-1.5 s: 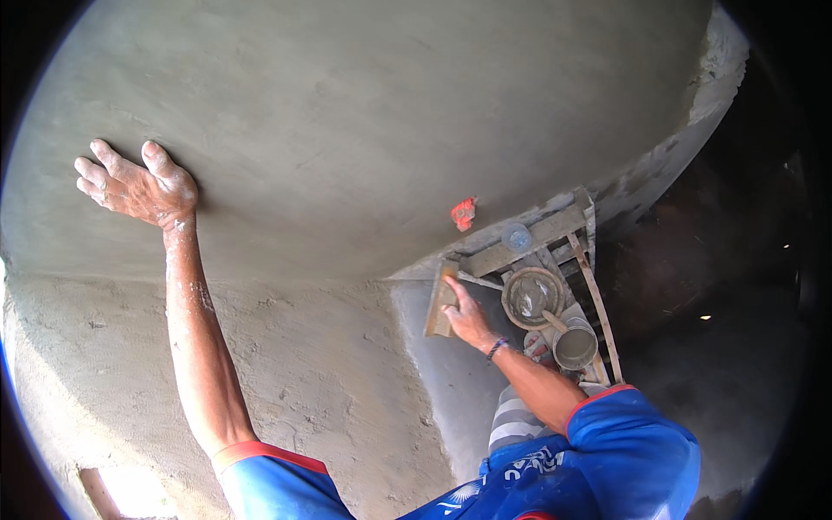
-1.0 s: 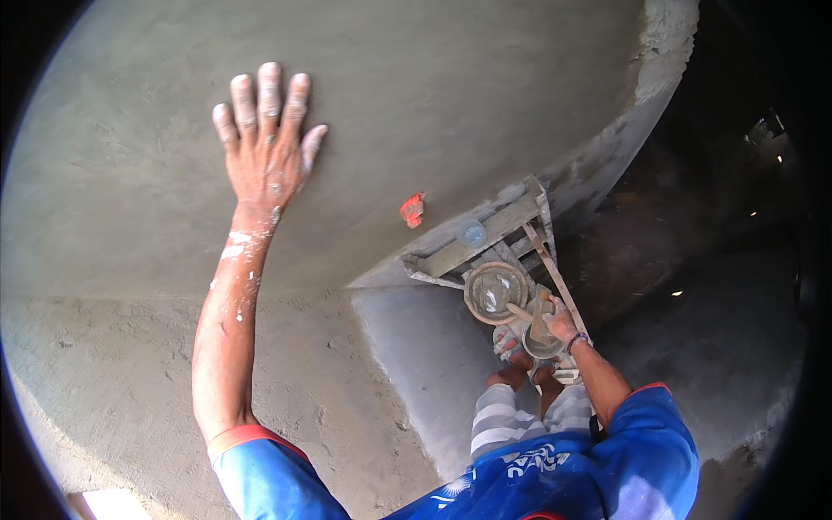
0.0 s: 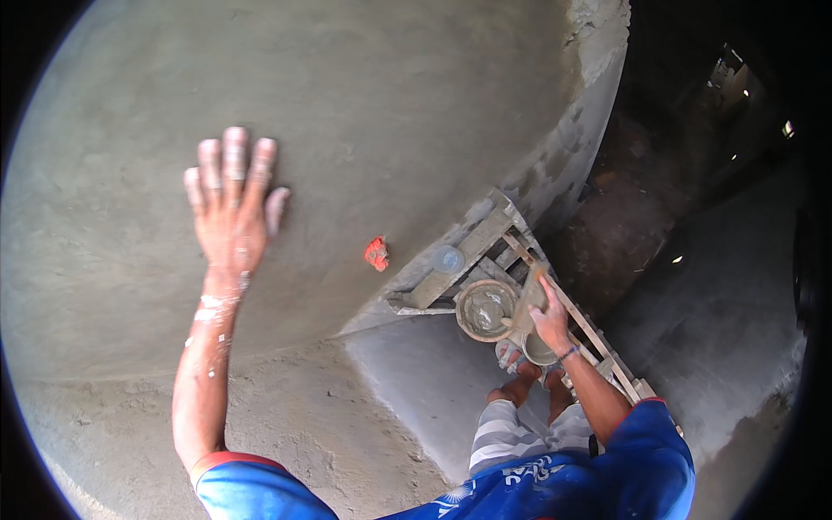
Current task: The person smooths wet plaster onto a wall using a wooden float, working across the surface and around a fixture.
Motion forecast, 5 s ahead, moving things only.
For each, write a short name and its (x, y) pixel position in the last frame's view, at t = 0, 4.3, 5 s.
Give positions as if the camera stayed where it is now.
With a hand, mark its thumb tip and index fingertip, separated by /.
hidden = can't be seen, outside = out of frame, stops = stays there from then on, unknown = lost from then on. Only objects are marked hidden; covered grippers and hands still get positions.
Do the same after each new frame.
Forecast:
wooden plastering float with orange blade: (529, 299) (413, 241) (324, 250)
left hand: (281, 190)/(269, 140) (130, 211)/(87, 190) (130, 212)/(90, 191)
right hand: (534, 306)/(544, 276) (421, 250)/(408, 214) (343, 256)/(325, 229)

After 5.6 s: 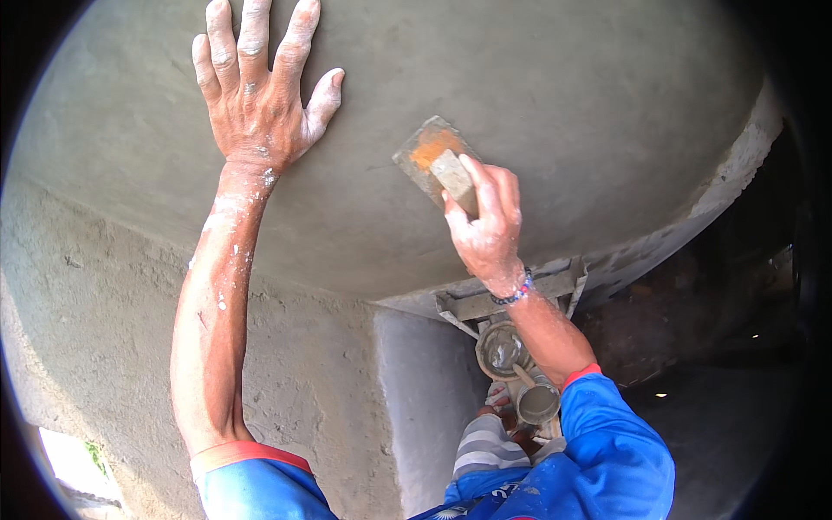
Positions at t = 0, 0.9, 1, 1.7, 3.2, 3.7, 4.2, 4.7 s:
wooden plastering float with orange blade: (445, 169) (449, 260) (457, 256) (502, 186) (514, 211) (572, 184) (414, 253) (479, 235)
right hand: (453, 202)/(463, 156) (464, 275)/(457, 247) (468, 270)/(468, 242) (486, 210)/(507, 180) (517, 234)/(528, 199) (561, 202)/(579, 176) (428, 269)/(432, 236) (480, 249)/(493, 226)

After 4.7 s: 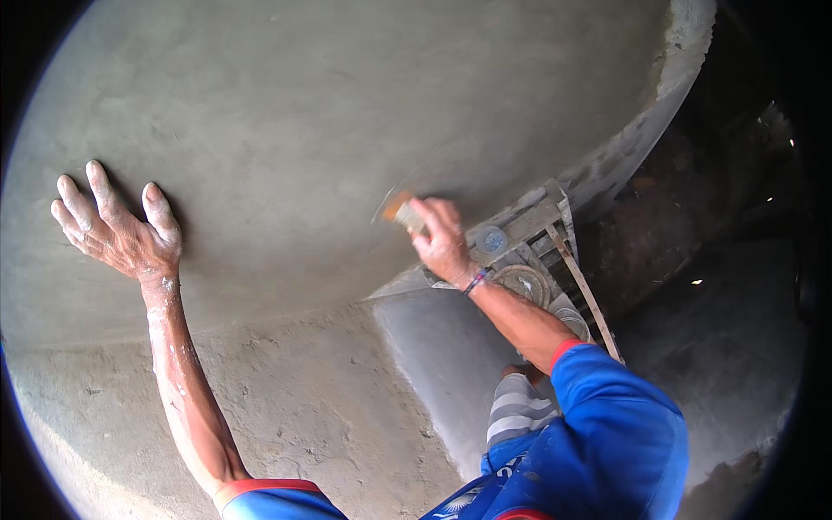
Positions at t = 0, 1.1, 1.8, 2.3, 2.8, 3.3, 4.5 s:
wooden plastering float with orange blade: (408, 216) (431, 107) (315, 152) (150, 103) (416, 196) (446, 181) (330, 166)
left hand: (146, 186)/(91, 161) (146, 188)/(91, 166) (121, 186)/(57, 197) (108, 188)/(58, 211) (98, 179)/(49, 212) (91, 182)/(41, 211) (107, 196)/(62, 216)
right hand: (417, 228)/(417, 202) (422, 141)/(437, 97) (341, 183)/(308, 141) (206, 91)/(132, 99) (453, 190)/(407, 175) (473, 188)/(437, 165) (338, 193)/(346, 151)

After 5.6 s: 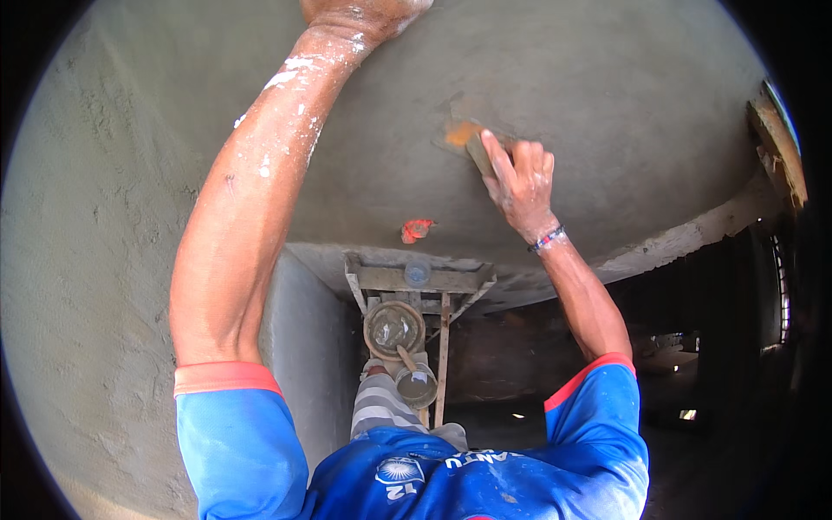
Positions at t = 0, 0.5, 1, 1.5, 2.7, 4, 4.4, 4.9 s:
wooden plastering float with orange blade: (476, 146) (457, 185) (470, 174) (462, 139) (518, 194) (566, 137) (442, 212) (445, 389)
right hand: (500, 167)/(495, 128) (462, 196)/(472, 166) (453, 188)/(481, 156) (447, 171)/(475, 140) (511, 201)/(540, 188) (543, 136)/(583, 130) (443, 234)/(452, 207) (442, 374)/(448, 377)

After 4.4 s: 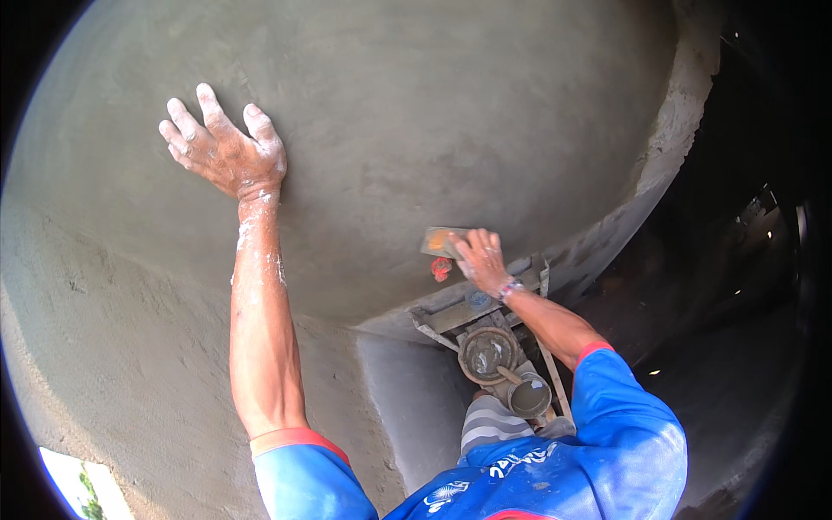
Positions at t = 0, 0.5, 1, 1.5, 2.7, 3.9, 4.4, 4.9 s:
wooden plastering float with orange blade: (449, 244) (553, 389) (528, 417) hidden (480, 168) (532, 157) (511, 179) (457, 197)
right hand: (462, 260)/(453, 236) (545, 376)/(552, 376) (532, 412)/(536, 411) (521, 399)/(523, 393) (482, 173)/(499, 146) (525, 157)/(533, 131) (497, 191)/(512, 168) (449, 223)/(443, 201)

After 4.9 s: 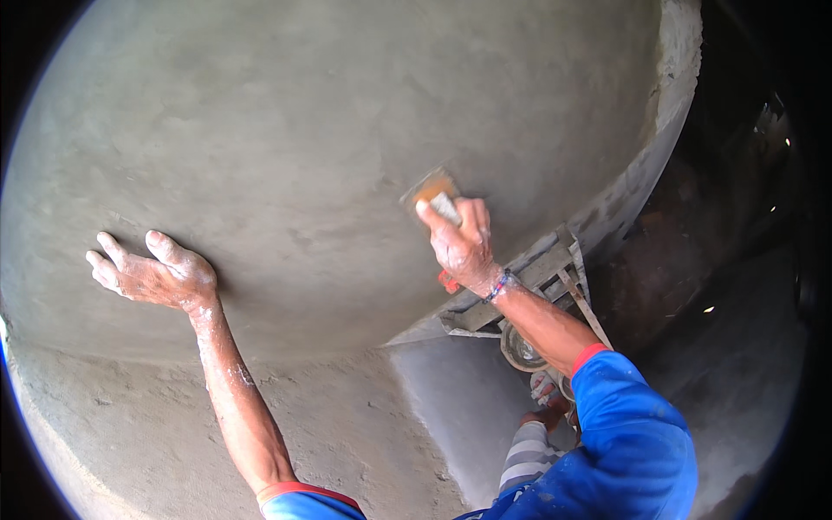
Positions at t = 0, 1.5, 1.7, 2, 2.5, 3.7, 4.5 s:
wooden plastering float with orange blade: (437, 203) (414, 212) (428, 168) (423, 204) (379, 199) (411, 158) (468, 223)
left hand: (151, 232)/(100, 236) (158, 228)/(107, 231) (161, 219)/(108, 224) (165, 216)/(112, 221) (173, 211)/(116, 214) (164, 214)/(107, 217) (156, 231)/(110, 229)
right hand: (437, 233)/(418, 214) (425, 220)/(404, 193) (418, 203)/(401, 164) (415, 220)/(403, 181) (368, 230)/(344, 193) (420, 176)/(375, 150) (469, 233)/(446, 214)

